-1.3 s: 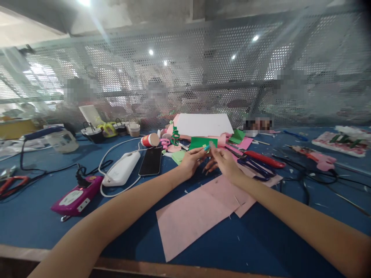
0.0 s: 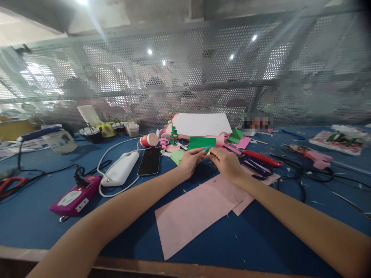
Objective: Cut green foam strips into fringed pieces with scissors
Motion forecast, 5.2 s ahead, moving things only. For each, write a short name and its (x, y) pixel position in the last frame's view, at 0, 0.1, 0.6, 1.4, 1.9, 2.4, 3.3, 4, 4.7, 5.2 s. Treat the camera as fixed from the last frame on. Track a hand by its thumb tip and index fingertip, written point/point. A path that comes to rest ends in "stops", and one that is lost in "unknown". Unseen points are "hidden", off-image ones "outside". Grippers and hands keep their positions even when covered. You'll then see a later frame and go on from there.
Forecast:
left hand: (208, 152)/(208, 149) (208, 152)/(207, 149) (207, 151)/(207, 148) (212, 155)/(214, 145) (206, 149)/(204, 155) (195, 145)/(196, 151) (207, 149)/(207, 157) (207, 148)/(206, 156) (209, 156)/(207, 156) (204, 155)/(205, 156)
right hand: (208, 154)/(209, 157) (207, 154)/(209, 157) (206, 157)/(206, 155) (208, 154)/(210, 156) (206, 154)/(210, 161) (209, 150)/(211, 158) (205, 151)/(210, 161) (209, 147)/(210, 158) stops

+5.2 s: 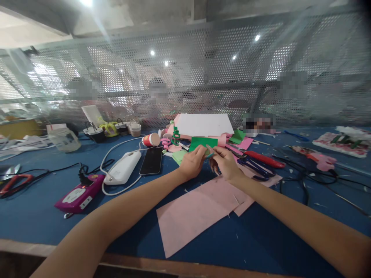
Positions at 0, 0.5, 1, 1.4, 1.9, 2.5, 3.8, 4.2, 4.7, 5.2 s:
left hand: (206, 155)/(206, 156) (207, 149)/(206, 157) stops

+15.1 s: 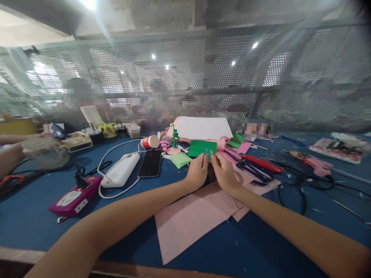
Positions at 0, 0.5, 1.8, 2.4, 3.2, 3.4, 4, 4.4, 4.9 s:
right hand: (211, 154)/(214, 165) (208, 161)/(210, 161) (213, 151)/(213, 161) (205, 153)/(211, 161) (211, 154)/(213, 163) (210, 155)/(212, 163) (208, 155)/(211, 163) (208, 156)/(211, 163) (213, 153)/(212, 161)

